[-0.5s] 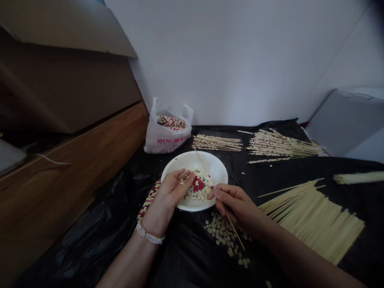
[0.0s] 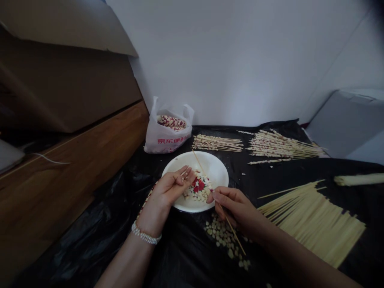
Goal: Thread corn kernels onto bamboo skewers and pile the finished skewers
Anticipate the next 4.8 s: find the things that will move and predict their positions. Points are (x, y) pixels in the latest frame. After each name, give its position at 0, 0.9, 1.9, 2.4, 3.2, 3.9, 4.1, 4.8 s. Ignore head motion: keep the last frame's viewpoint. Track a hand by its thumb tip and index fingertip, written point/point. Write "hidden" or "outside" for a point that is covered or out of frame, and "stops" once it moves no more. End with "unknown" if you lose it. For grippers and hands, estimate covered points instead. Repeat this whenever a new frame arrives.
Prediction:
bamboo skewer with corn kernels: (217, 198) (215, 207) (212, 212) (213, 212) (213, 210) (219, 205) (219, 204) (214, 210)
left hand: (183, 181)/(181, 163) (186, 166)/(188, 160) (177, 161)/(178, 154) (181, 165)/(179, 155) (180, 164)/(180, 156) (180, 163)/(181, 158) (179, 162)/(180, 157) (177, 163)/(178, 157)
right hand: (212, 192)/(208, 204) (210, 197)/(206, 211) (206, 206)/(204, 221) (207, 205)/(205, 221) (207, 205)/(205, 220) (214, 202)/(213, 216) (213, 202)/(212, 216) (206, 206)/(205, 220)

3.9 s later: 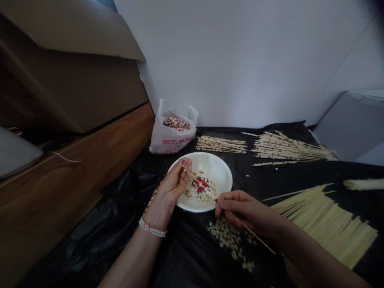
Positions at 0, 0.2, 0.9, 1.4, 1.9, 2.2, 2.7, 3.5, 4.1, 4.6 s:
left hand: (183, 163)/(185, 158) (183, 162)/(184, 157) (181, 163)/(182, 157) (181, 160)/(186, 157) (187, 161)/(191, 159) (198, 165)/(203, 164) (205, 169)/(211, 169) (195, 167)/(199, 162) (188, 163)/(191, 158) (188, 163)/(193, 160)
right hand: (217, 201)/(216, 216) (216, 201)/(215, 215) (209, 205)/(208, 219) (211, 203)/(208, 216) (211, 201)/(209, 215) (213, 197)/(211, 210) (217, 191)/(215, 204) (215, 194)/(211, 207) (213, 204)/(211, 219) (213, 203)/(211, 217)

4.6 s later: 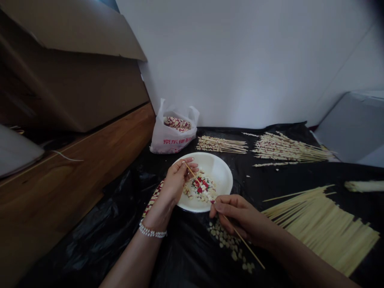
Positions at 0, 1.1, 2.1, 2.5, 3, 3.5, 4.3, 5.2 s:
bamboo skewer with corn kernels: (219, 210) (218, 208) (216, 209) (219, 201) (225, 194) (225, 196) (223, 196) (228, 191)
handful of corn kernels: hidden hidden hidden hidden (208, 196) (201, 188) (191, 176) (190, 181)
left hand: (188, 163)/(193, 160) (193, 168)/(193, 158) (186, 160)/(189, 160) (203, 166)/(208, 167) (210, 177)/(212, 172) (223, 202)/(219, 204) (197, 160)/(196, 175) (194, 166)/(195, 163)
right hand: (213, 203)/(211, 218) (212, 203)/(209, 216) (210, 204)/(208, 218) (214, 197)/(212, 210) (220, 188)/(218, 199) (220, 188)/(217, 199) (218, 190)/(214, 201) (225, 191)/(224, 200)

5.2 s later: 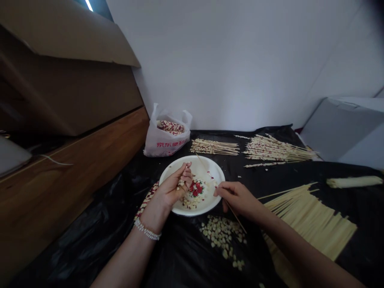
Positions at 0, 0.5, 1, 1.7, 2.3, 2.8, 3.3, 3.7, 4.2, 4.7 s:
bamboo skewer with corn kernels: (220, 191) (224, 189) (224, 189) (213, 209) (212, 213) (210, 212) (211, 209) (215, 207) stops
right hand: (216, 191)/(215, 200) (221, 190)/(219, 198) (220, 187)/(217, 196) (209, 206)/(206, 219) (208, 212)/(204, 226) (207, 210)/(204, 224) (207, 207)/(203, 221) (213, 203)/(208, 215) stops

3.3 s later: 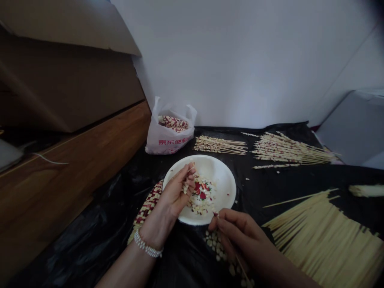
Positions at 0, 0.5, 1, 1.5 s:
left hand: (190, 168)/(193, 165) (183, 165)/(186, 164) (188, 166)/(190, 166) (198, 170)/(201, 171)
right hand: (213, 218)/(208, 233) (220, 212)/(215, 227) stops

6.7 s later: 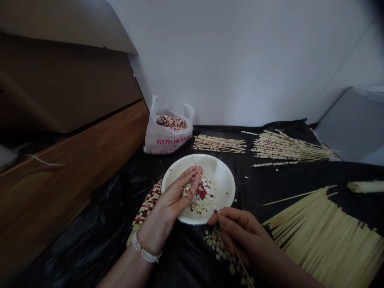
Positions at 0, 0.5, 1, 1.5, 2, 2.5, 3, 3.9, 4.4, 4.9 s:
bamboo skewer with corn kernels: (220, 218) (215, 225) (215, 227) (215, 227) (215, 226) (213, 227) (213, 227) (212, 228) (211, 227) (212, 224)
handful of corn kernels: (187, 190) (182, 185) (182, 184) (182, 184) (182, 184) (181, 184) (181, 184) (182, 183) (183, 184) (185, 185)
left hand: (193, 177)/(192, 163) (184, 176)/(185, 160) (187, 174)/(188, 162) (190, 180)/(190, 162) (189, 183)/(189, 165) (184, 184)/(187, 164) (187, 186)/(190, 165) (186, 186)/(189, 166) (186, 188)/(192, 167) (187, 177)/(190, 161)
right hand: (216, 215)/(208, 226) (212, 226)/(208, 241) (211, 230)/(207, 243) (212, 227)/(208, 242) (212, 229)/(208, 244) (210, 230)/(206, 245) (209, 228)/(206, 244) (207, 228)/(204, 245) (207, 227)/(205, 244) (207, 225)/(205, 242)

